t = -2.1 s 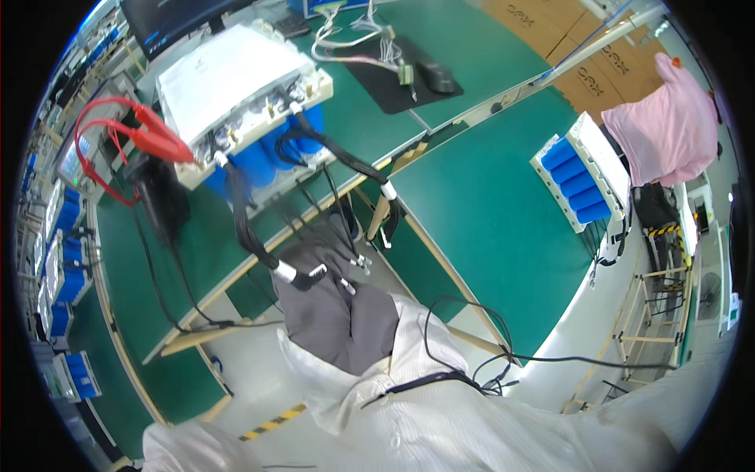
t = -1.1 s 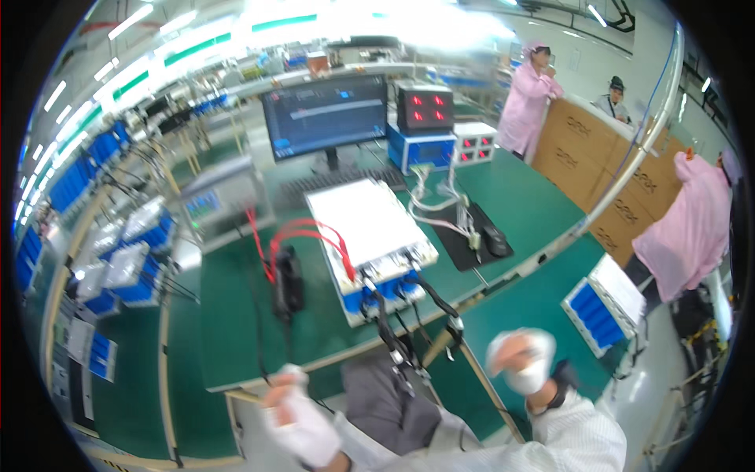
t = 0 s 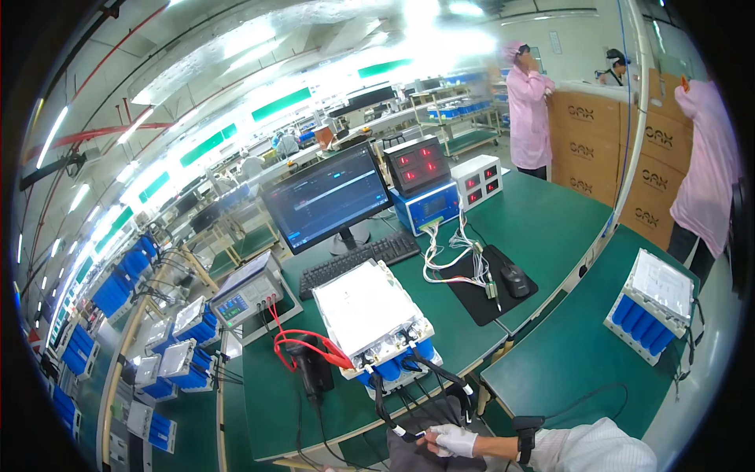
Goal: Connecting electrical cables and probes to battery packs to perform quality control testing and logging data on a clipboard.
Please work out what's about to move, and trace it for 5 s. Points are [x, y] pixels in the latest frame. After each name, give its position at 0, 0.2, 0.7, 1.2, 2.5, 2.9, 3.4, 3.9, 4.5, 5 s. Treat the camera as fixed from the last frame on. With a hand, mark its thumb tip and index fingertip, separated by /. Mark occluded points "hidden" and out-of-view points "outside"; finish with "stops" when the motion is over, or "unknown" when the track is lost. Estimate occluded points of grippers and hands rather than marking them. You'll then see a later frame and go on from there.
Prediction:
thin black battery lead with small connector: [423, 438] [424, 439] [423, 444] [431, 444] [422, 452] [419, 455] [423, 458] stops
left hand: [328, 465]/[323, 467] [336, 468]/[337, 468] [376, 451]/[381, 445] [375, 459]/[385, 450] [378, 462]/[384, 454] [379, 459]/[384, 452] [377, 464]/[381, 460] [369, 465]/[381, 460] [371, 459]/[384, 456] [375, 458]/[387, 454]
right hand: [427, 437]/[422, 445] [427, 440]/[420, 450] [421, 450]/[421, 459] [428, 440]/[426, 453] [424, 453]/[425, 463] [420, 457]/[427, 468] [423, 464]/[424, 461] [425, 453]/[422, 457] stops

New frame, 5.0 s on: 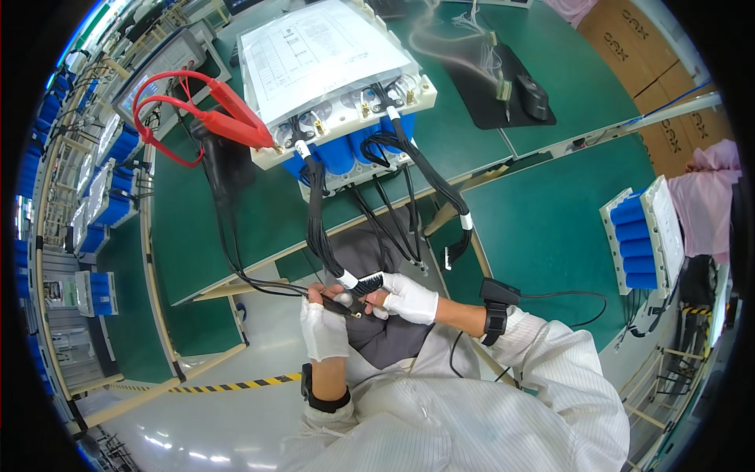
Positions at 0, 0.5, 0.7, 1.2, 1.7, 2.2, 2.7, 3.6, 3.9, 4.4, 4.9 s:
black alligator clip: [335, 307] [338, 300] [329, 296] [338, 280] [330, 282] [331, 279] [330, 278] [331, 277] [335, 279] [332, 292] [342, 314]
thin black battery lead with small connector: [363, 304] [371, 288] [378, 274] hidden hidden hidden hidden hidden hidden hidden [374, 303]
left hand: [306, 291]/[321, 285] [314, 289]/[328, 287] [309, 287]/[324, 284] [340, 278]/[350, 276] [337, 280]/[345, 278] [338, 280]/[340, 277] [338, 276]/[342, 271] [334, 278]/[340, 274] [333, 279]/[338, 274] [305, 285]/[329, 278] [309, 304]/[333, 293]
right hand: [369, 297]/[361, 297] [372, 284]/[367, 287] [394, 288]/[395, 287] [621, 162]/[606, 175] [519, 107]/[537, 85] [516, 104]/[530, 81] [518, 101]/[531, 78] [515, 100]/[519, 83] [521, 101]/[534, 86] [416, 256]/[422, 243] [374, 302]/[364, 317]

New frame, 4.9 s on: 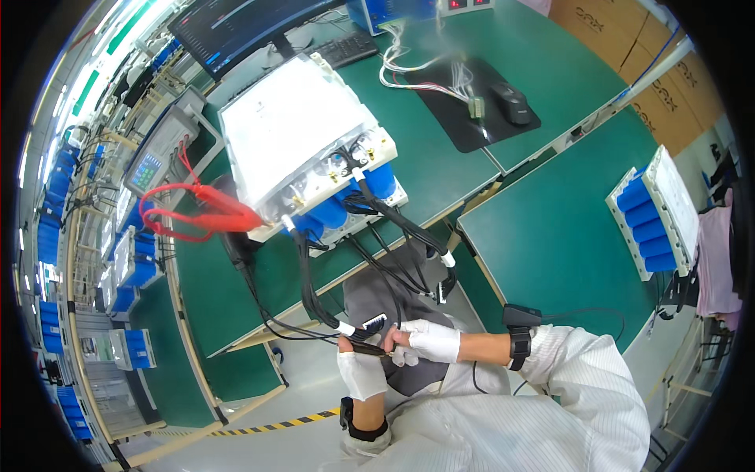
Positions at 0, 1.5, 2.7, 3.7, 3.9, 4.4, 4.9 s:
black alligator clip: [366, 348] [382, 328] [376, 325] [379, 322] [379, 319] hidden hidden
thin black battery lead with small connector: [394, 335] [386, 332] [388, 328] [396, 319] [400, 315] [394, 327] [389, 321]
left hand: [334, 342]/[356, 330] [369, 323]/[374, 324] [362, 326]/[367, 325] [374, 321]/[378, 323] [373, 318]/[378, 318] [332, 339]/[342, 343] [198, 281]/[210, 241]
right hand: [394, 334]/[386, 349] [399, 342]/[379, 327] [399, 331]/[393, 329] [406, 317]/[396, 300] [411, 311]/[401, 278] [395, 334]/[396, 343] [402, 310]/[392, 318]

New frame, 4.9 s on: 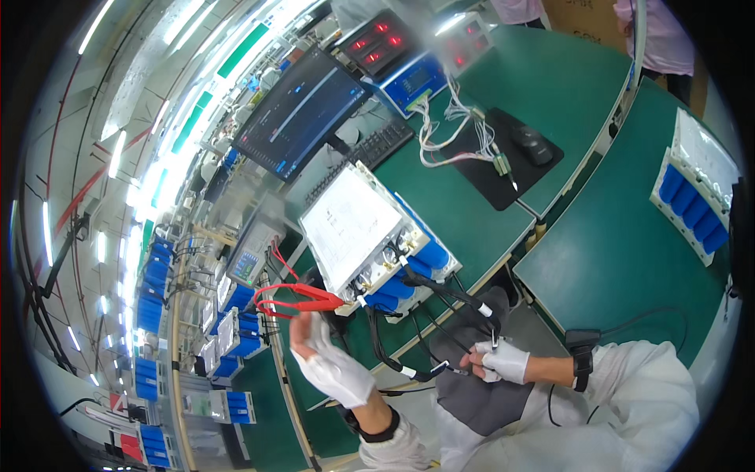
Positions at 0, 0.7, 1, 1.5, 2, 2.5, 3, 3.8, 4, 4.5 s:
red alligator clip: [319, 300] [334, 281] [341, 273] [337, 277] stops
black alligator clip: hidden hidden hidden hidden hidden [424, 407] [425, 377] stops
thin black battery lead with small connector: [461, 369] [465, 368] [461, 368] [473, 360] [477, 353] [479, 354] stops
left hand: [298, 345]/[306, 319] [294, 278]/[318, 261] [317, 274]/[326, 250] [430, 370]/[416, 357] [376, 388]/[370, 385] [415, 396]/[413, 391] [350, 393]/[330, 386] [298, 275]/[280, 272] [295, 274]/[284, 273] [296, 277]/[288, 275]
right hand: [471, 358]/[464, 366] [471, 357]/[465, 364] [472, 355]/[468, 364] [477, 350]/[474, 363] [479, 350]/[476, 361] [481, 352]/[478, 362] [482, 351]/[481, 364] [477, 355]/[482, 369] stops

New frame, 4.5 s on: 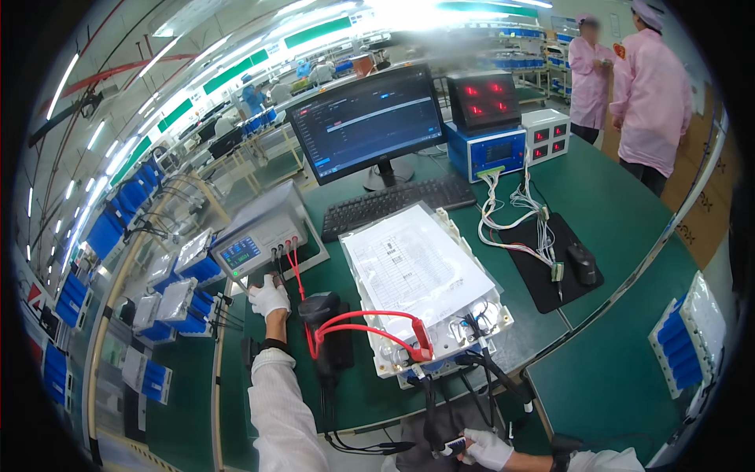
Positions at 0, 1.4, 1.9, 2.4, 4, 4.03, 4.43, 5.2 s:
black alligator clip: [396, 447] [410, 466] [414, 467] [424, 463] [416, 463] [419, 461] [422, 451] [418, 451]
thin black battery lead with small connector: [466, 439] [455, 438] [449, 438] [451, 453] hidden hidden hidden hidden
left hand: [277, 285]/[269, 278] [381, 448]/[394, 452] [395, 454]/[395, 443] [403, 452]/[406, 439] [396, 451]/[405, 446] [399, 449]/[408, 445] [408, 444]/[414, 444] [403, 443]/[415, 437]
right hand: [462, 443]/[459, 450] [458, 438]/[450, 447] [451, 442]/[446, 451] [453, 447]/[453, 462] [543, 363]/[539, 365] [563, 342]/[559, 345] [568, 258]/[581, 237] [567, 266]/[573, 246]

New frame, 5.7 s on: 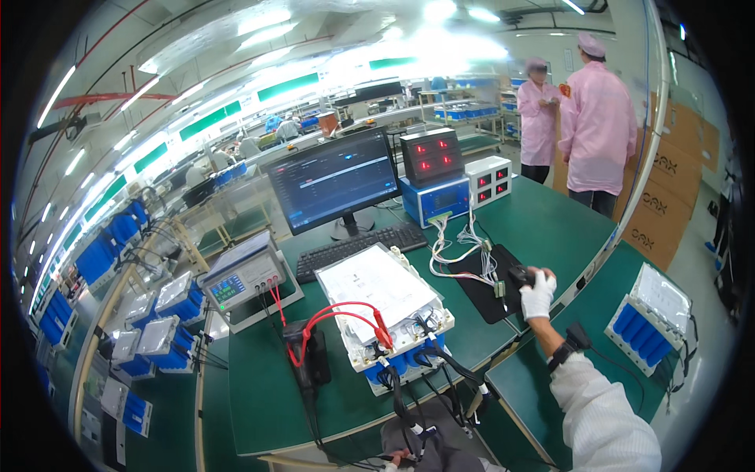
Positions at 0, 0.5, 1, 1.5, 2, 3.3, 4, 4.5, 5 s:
black alligator clip: [405, 461] [401, 464] outside outside hidden [348, 464] [348, 464] [348, 464] hidden
thin black battery lead with small connector: hidden [456, 423] [436, 457] [436, 447] [436, 453] [442, 436] stops
left hand: [389, 462]/[399, 456] [382, 463]/[394, 457] outside/[393, 469] outside [413, 471]/[407, 463] [398, 451]/[401, 453] [415, 447]/[416, 453] [413, 455]/[418, 456] [331, 388]/[329, 362]
right hand: [527, 289]/[531, 272] [449, 433]/[450, 427] [429, 462]/outside [432, 466]/[436, 471] outside/[437, 469] [433, 458]/[431, 451] [435, 453]/[433, 450] [455, 426]/[457, 405] [438, 434]/[437, 432]

